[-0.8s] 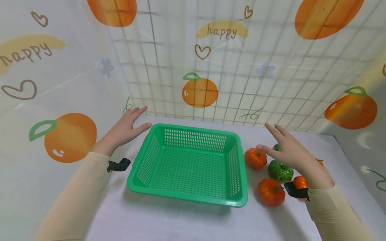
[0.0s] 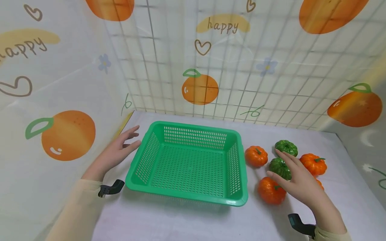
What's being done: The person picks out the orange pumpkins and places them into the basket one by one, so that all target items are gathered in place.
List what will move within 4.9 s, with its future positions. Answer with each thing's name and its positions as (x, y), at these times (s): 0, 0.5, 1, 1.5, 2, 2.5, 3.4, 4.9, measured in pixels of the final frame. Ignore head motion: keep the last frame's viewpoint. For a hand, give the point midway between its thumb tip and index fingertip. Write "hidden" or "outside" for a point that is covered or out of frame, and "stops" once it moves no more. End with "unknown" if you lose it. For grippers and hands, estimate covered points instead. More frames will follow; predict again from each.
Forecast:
orange toy pumpkin: (271, 191) (271, 191) (271, 191) (271, 190) (270, 190) (270, 189) (251, 154) (186, 150)
left hand: (139, 135) (137, 144) stops
right hand: (270, 161) (272, 178) (269, 185) (267, 187) (267, 187) (266, 186) (247, 153) (182, 151)

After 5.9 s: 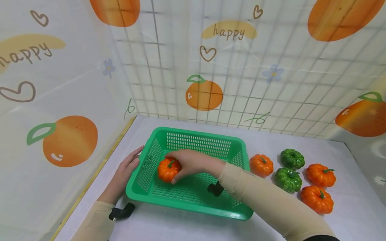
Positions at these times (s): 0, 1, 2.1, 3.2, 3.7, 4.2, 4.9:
orange toy pumpkin: (169, 170) (165, 183) stops
right hand: (168, 169) (162, 182) (170, 164) (237, 151) (273, 162) (297, 174) (330, 184)

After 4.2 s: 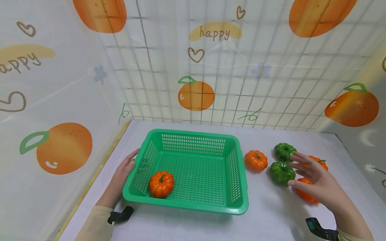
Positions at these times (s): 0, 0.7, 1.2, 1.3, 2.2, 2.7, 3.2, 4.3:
orange toy pumpkin: (308, 191) (308, 191) (308, 191) (308, 191) (310, 189) (312, 183) (304, 173) (264, 148)
right hand: (288, 167) (322, 175) (317, 182) (316, 183) (313, 187) (314, 181) (306, 171) (266, 146)

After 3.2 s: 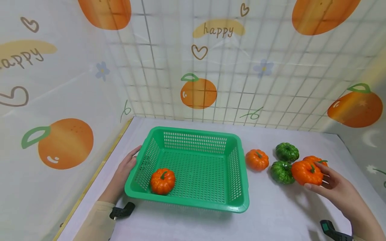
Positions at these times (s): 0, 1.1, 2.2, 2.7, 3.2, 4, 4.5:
orange toy pumpkin: (307, 173) (267, 147) (217, 144) (201, 146) (188, 149) (177, 156) (176, 156)
right hand: (308, 171) (268, 146) (215, 144) (199, 146) (187, 149) (175, 155) (174, 155)

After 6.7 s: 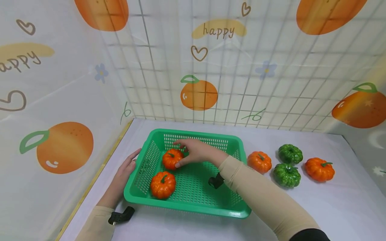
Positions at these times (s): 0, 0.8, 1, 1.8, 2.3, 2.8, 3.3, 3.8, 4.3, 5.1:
right hand: (173, 155) (177, 144) (179, 141) (214, 133) (239, 133) (252, 140) (259, 143) (261, 147) (256, 152) (255, 156)

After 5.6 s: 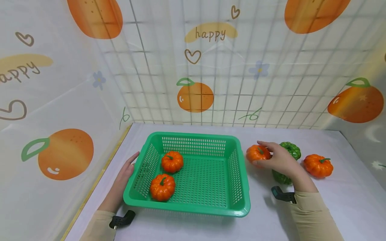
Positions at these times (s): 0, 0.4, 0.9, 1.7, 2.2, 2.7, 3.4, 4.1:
orange toy pumpkin: (258, 155) (258, 154) (261, 151) (252, 144) (238, 143) (224, 151) (214, 168) (203, 181)
right hand: (254, 152) (253, 151) (256, 149) (246, 141) (233, 142) (218, 150) (208, 168) (197, 182)

